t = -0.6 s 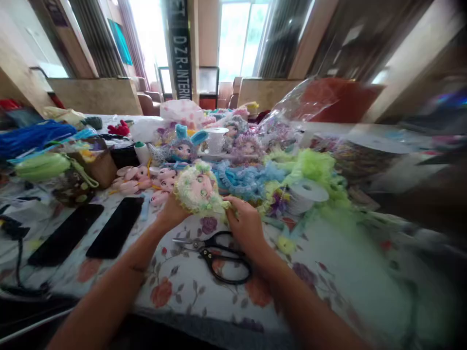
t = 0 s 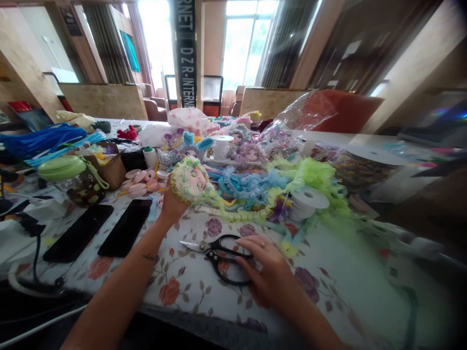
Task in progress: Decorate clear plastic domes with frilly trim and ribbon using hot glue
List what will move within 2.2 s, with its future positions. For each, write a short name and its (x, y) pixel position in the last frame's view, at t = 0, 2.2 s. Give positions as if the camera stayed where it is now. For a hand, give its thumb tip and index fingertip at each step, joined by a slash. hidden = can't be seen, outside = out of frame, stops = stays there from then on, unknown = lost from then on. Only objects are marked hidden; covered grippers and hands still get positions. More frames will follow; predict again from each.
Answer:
black-handled scissors: (219, 256) (231, 241)
right hand: (242, 252)/(236, 243) (229, 232)/(227, 253)

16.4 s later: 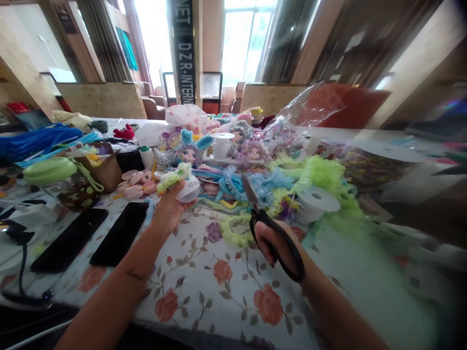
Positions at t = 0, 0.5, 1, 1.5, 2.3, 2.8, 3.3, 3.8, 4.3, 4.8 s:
doll-face dome with green and white frills: hidden (198, 193) (216, 208) (215, 207) (211, 203) (199, 193) (200, 194) (201, 193) stops
black-handled scissors: (264, 224) (216, 254) (212, 255) stops
white hot glue gun: (420, 253) (420, 253) (420, 253) (420, 253) (420, 253) (376, 253) (333, 253) (241, 235) stops
right hand: (252, 222)/(260, 240) (225, 260)/(224, 250) (235, 231)/(228, 219) (228, 237)/(219, 223) (269, 228)/(267, 214) unknown

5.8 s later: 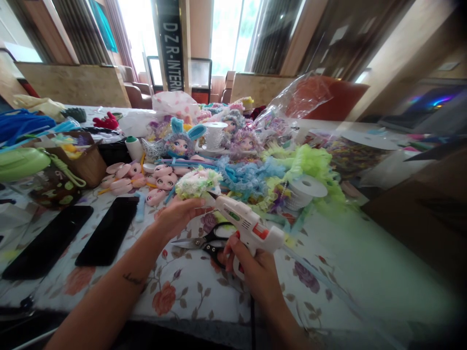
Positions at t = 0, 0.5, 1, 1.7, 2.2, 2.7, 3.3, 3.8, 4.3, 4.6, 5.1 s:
doll-face dome with green and white frills: (199, 185) (198, 185) (199, 185) (198, 185) (197, 184) (197, 184) (196, 184) (199, 188) (199, 188) (203, 192) (210, 196)
white hot glue gun: (247, 223) (247, 223) (247, 223) (247, 222) (248, 223) (247, 224) (309, 251) (408, 230) (401, 228) stops
left hand: (205, 199)/(207, 182) (205, 197)/(208, 183) (204, 198)/(208, 183) (203, 196)/(207, 183) (202, 196)/(207, 186) (201, 195)/(202, 196) (198, 191)/(197, 191) (201, 196)/(198, 202) (200, 196)/(201, 193) (202, 201)/(210, 188) (210, 211)/(213, 187)
right hand: (227, 232)/(228, 253) (226, 233)/(228, 256) (227, 232)/(227, 255) (228, 234)/(228, 256) (228, 232)/(224, 243) (229, 233)/(225, 244) (288, 256)/(274, 255) (387, 235)/(390, 249) (348, 237)/(352, 237) (230, 218)/(239, 178) (220, 214)/(231, 192)

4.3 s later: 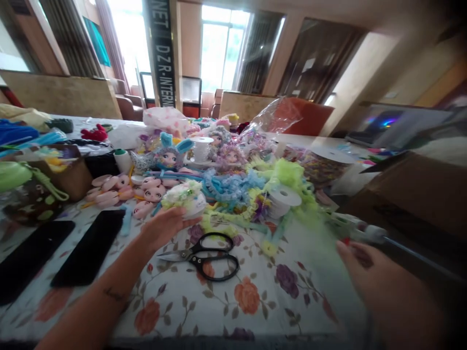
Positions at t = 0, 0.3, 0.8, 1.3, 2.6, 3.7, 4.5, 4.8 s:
doll-face dome with green and white frills: (185, 199) (188, 203) (195, 207) (197, 206) (199, 214) (196, 218) (194, 216) (194, 213)
left hand: (185, 207)/(187, 204) (187, 212)/(195, 199) (195, 221)/(199, 198) (201, 218)/(206, 202) (203, 219)/(207, 213) (201, 221)/(205, 212) (197, 218)/(201, 209) (197, 224)/(201, 200)
right hand: (317, 240)/(321, 240) (213, 227)/(221, 190) (204, 224)/(213, 202) (204, 220)/(205, 222) (210, 211)/(215, 214) (206, 216)/(209, 211) (202, 223)/(210, 197) (201, 226)/(203, 207)

